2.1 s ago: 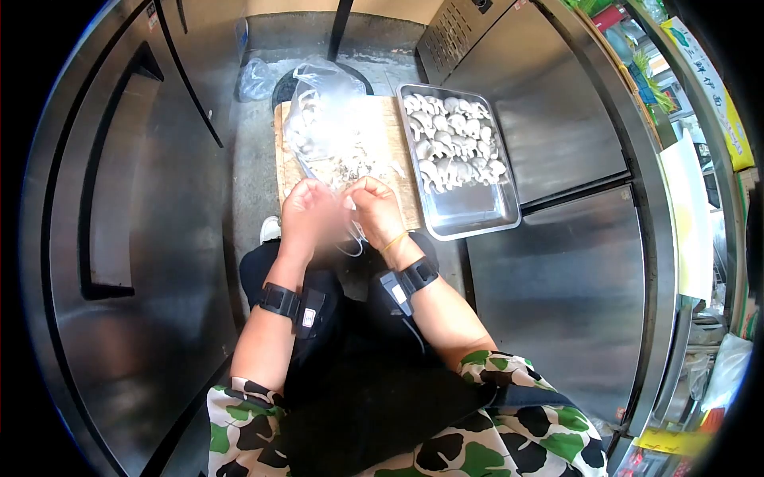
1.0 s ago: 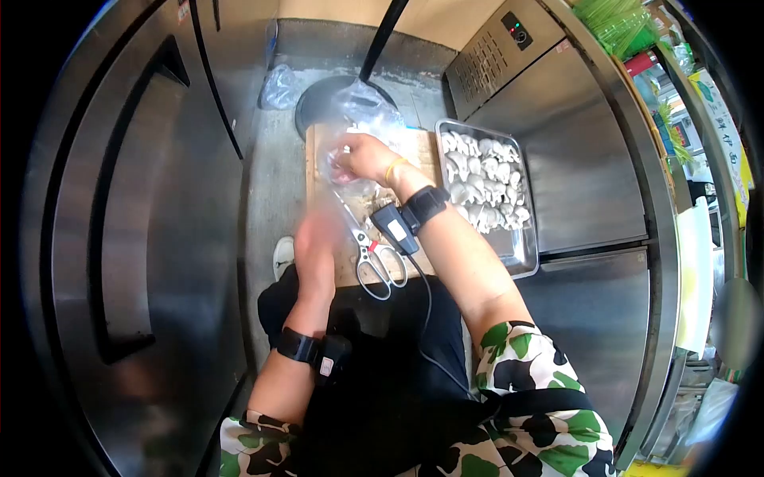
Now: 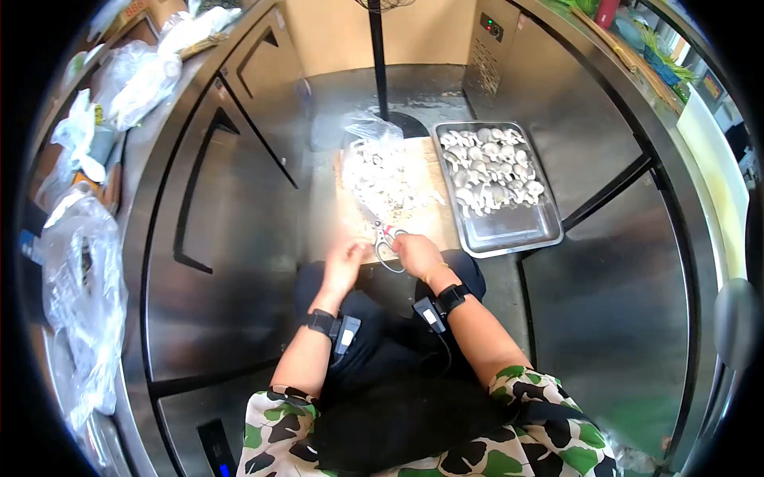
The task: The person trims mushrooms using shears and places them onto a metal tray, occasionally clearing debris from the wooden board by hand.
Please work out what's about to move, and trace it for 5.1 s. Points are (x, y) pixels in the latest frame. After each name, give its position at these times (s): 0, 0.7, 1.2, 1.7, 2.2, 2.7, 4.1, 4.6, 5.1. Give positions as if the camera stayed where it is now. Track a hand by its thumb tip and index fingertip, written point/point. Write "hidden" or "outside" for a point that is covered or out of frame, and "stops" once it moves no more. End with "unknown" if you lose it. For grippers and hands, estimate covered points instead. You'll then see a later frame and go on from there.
grey-handled kitchen shears: (382, 234) (386, 233) (386, 233) (386, 233) (386, 233) (386, 233) (390, 219) (379, 242) (333, 234)
handful of mushroom scraps: (403, 203) (402, 192) (400, 188) (415, 192) (414, 191) (556, 341) hidden hidden hidden
left hand: (364, 246)/(369, 246) (352, 260)/(355, 259) (359, 263)/(364, 260) (354, 261)/(359, 257) (365, 257)/(369, 255) (369, 252)/(375, 247) (349, 260)/(350, 253) (371, 214)/(377, 216) (321, 210)/(328, 210)
right hand: (402, 250)/(399, 249) (392, 204)/(413, 177) (400, 202)/(406, 188) (411, 199)/(417, 187) (417, 193)/(420, 184) (549, 337)/(549, 331) (405, 240)/(403, 230) (384, 244)/(387, 242) (390, 195)/(400, 181)

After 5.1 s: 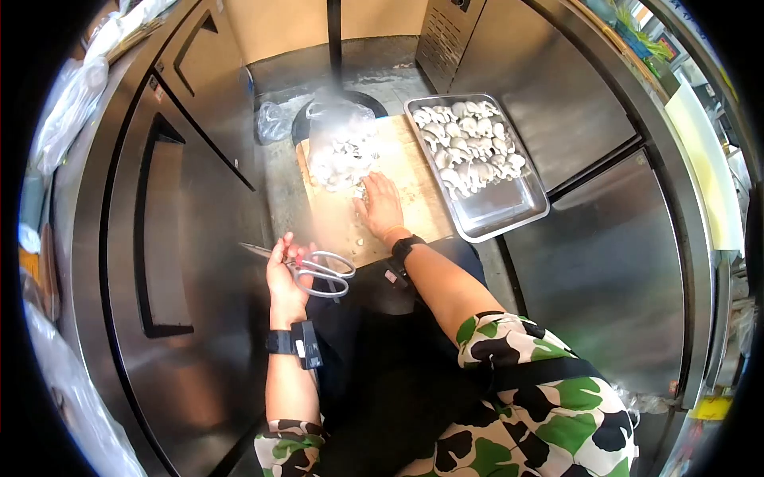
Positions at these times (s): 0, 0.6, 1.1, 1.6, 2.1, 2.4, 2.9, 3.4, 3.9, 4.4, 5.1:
grey-handled kitchen shears: (301, 264) (303, 261) (306, 260) (307, 260) (312, 259) (318, 260) (346, 240) (347, 235) (357, 226) (343, 226) (344, 227)
handful of fine mushroom crumbs: (362, 194) (333, 215) (357, 215) (374, 199) (570, 327) (549, 393) hidden hidden hidden hidden hidden
left hand: (280, 239)/(289, 237) (284, 234)/(292, 235) (291, 233)/(296, 235) (294, 232)/(297, 234) (309, 232)/(313, 232) (315, 232)/(317, 239) (333, 229)/(331, 218) (335, 226)/(329, 210) (340, 222)/(328, 211) (339, 257)/(334, 241) unknown
right hand: (359, 197)/(368, 178) (333, 225)/(333, 215) (354, 228)/(357, 204) (373, 211)/(375, 206) (557, 318)/(561, 327) (541, 391)/(544, 391) (549, 370)/(546, 364) (355, 208)/(348, 205) (351, 203)/(345, 188) (377, 249)/(372, 234) (376, 228)/(374, 228)

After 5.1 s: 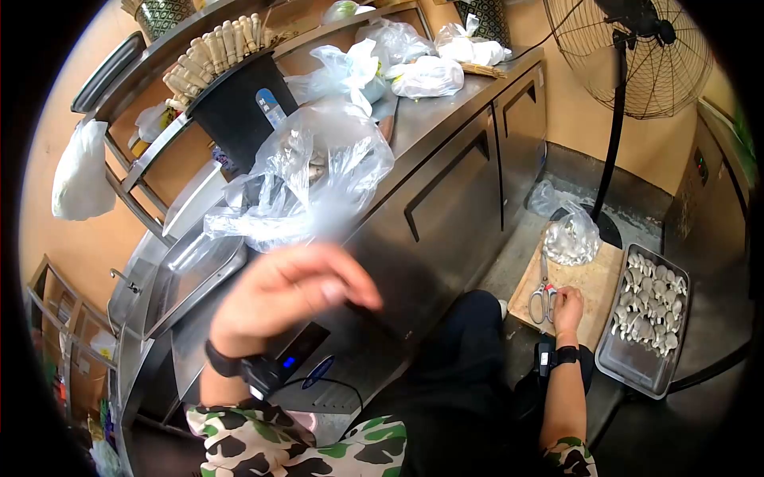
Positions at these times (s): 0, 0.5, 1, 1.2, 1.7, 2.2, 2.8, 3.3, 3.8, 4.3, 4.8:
large clear plastic bag: (313, 176) (319, 167) (300, 158) (300, 158) (316, 149) (308, 149) (313, 150) (307, 151) (305, 156) (295, 162) (311, 159)
large oyster mushroom cluster: hidden hidden (298, 146) (298, 146) (298, 146) (298, 146) (298, 146) (298, 146) (298, 146) (305, 147) (316, 142)
left hand: (345, 290)/(366, 294) (323, 158)/(323, 147) (256, 106)/(266, 91) (270, 194)/(285, 193) (288, 126)/(284, 109) (303, 124)/(305, 118) (313, 125)/(316, 116) (307, 115)/(311, 110) (287, 132)/(290, 129) (305, 122)/(316, 114) (329, 106)/(334, 104)
right hand: (562, 294)/(561, 294) (563, 300)/(563, 301) (562, 301)/(561, 302) (558, 301)/(558, 302) (560, 301)/(561, 302) (555, 302)/(555, 303) (549, 302)/(550, 302) (521, 278)/(523, 275) (332, 153)/(331, 152) (328, 181)/(328, 174) (344, 177)/(338, 168)

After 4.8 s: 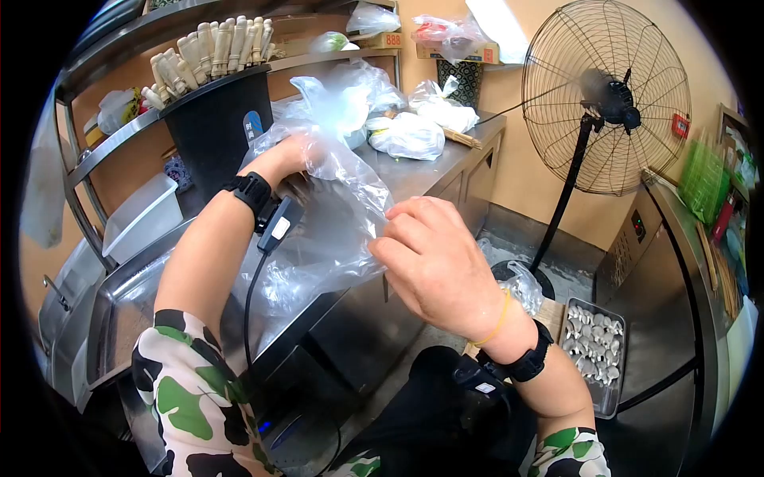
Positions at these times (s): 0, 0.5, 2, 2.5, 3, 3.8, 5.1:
large clear plastic bag: (322, 221) (324, 223) (298, 237) (309, 251) (297, 249) (335, 225) (341, 219)
large oyster mushroom cluster: (308, 193) (309, 195) (295, 215) (293, 233) (293, 203) (338, 201) (352, 205)
left hand: (323, 154)/(327, 152) (329, 166)/(335, 165) (341, 196)/(340, 187) (312, 211)/(317, 188) (300, 234)/(288, 221) (373, 210)/(368, 202) (370, 212)/(360, 191)
right hand: (396, 263)/(393, 253) (401, 206)/(406, 181) (354, 203)/(359, 206) (380, 209)/(376, 212) (378, 217)/(379, 227) (376, 225)/(371, 235) (355, 253)/(363, 255)

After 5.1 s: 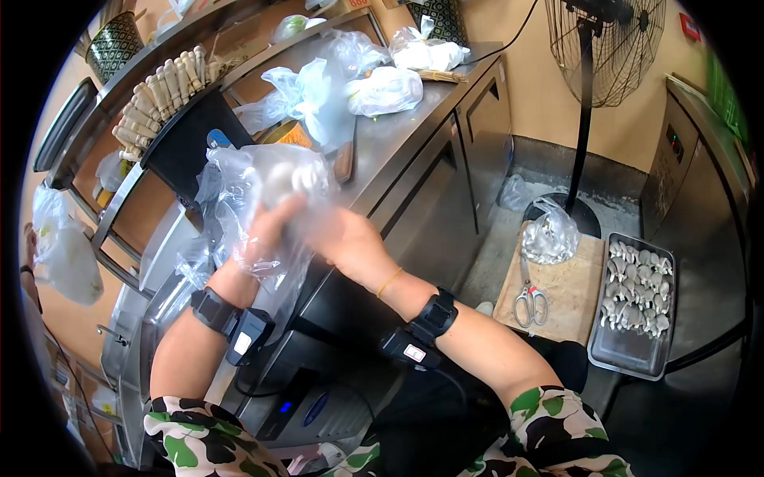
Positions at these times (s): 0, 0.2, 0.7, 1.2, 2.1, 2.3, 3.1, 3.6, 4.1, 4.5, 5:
large clear plastic bag: (265, 217) (273, 226) (270, 221) (272, 227) (257, 248) (261, 254) (265, 231) (235, 208) (240, 216) stops
large oyster mushroom cluster: (292, 193) (296, 198) (287, 192) (281, 202) (261, 213) (255, 227) (191, 273) (155, 348) (134, 344) (168, 377) (526, 279)
left hand: (305, 197)/(302, 175) (301, 198)/(298, 177) (296, 203)/(294, 179) (258, 214)/(269, 197) (240, 223)/(258, 215) (222, 233)/(240, 222) (173, 279)/(189, 256) (138, 368)/(155, 338) (133, 366)/(128, 347) (171, 426)/(167, 341) (511, 280)/(519, 266)
right hand: (310, 238)/(323, 236) (318, 244)/(323, 240) (323, 198)/(335, 204) (335, 202)/(339, 204) (288, 259)/(288, 257) (321, 246)/(313, 244) (332, 186)/(333, 191) (255, 277)/(247, 238) (277, 282)/(264, 254) (406, 314)/(403, 309) (567, 320)/(564, 316)

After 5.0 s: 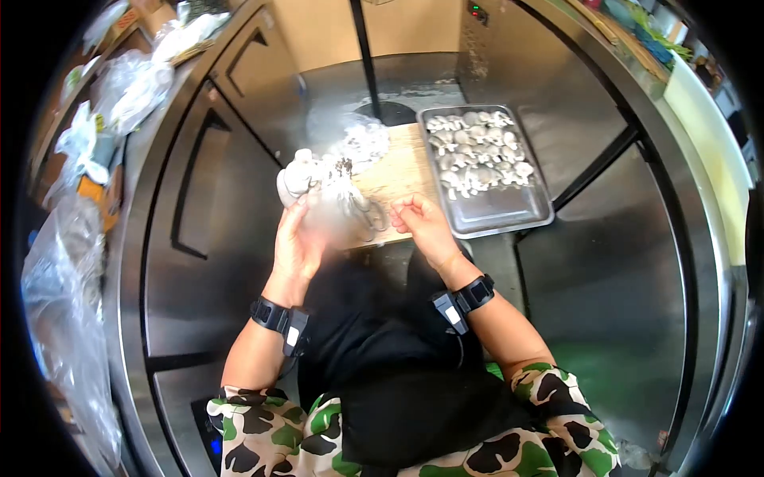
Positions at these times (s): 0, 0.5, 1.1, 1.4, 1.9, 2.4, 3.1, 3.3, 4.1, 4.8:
large oyster mushroom cluster: (320, 191) (345, 179) (370, 154) (355, 165) (352, 172) (352, 175) (355, 176) (355, 179) (351, 181) (329, 173)
oyster mushroom piece with grey cap: hidden hidden hidden hidden hidden hidden hidden hidden (376, 168) (400, 148)
left hand: (302, 201)/(310, 182) (353, 195)/(334, 165) (332, 164)/(365, 165) (318, 163)/(357, 159) (339, 170)/(354, 167) (346, 177)/(355, 172) (351, 173)/(349, 164) (352, 175)/(352, 169) (347, 180)/(355, 173) (311, 174)/(324, 166)
right hand: (399, 208)/(394, 206) (372, 169)/(364, 169) (393, 160)/(398, 147) (375, 171)/(381, 154) (365, 186)/(374, 149) (361, 184)/(371, 157) (366, 182)/(377, 169) (368, 180)/(379, 171) (373, 174)/(381, 169) (400, 145)/(402, 145)

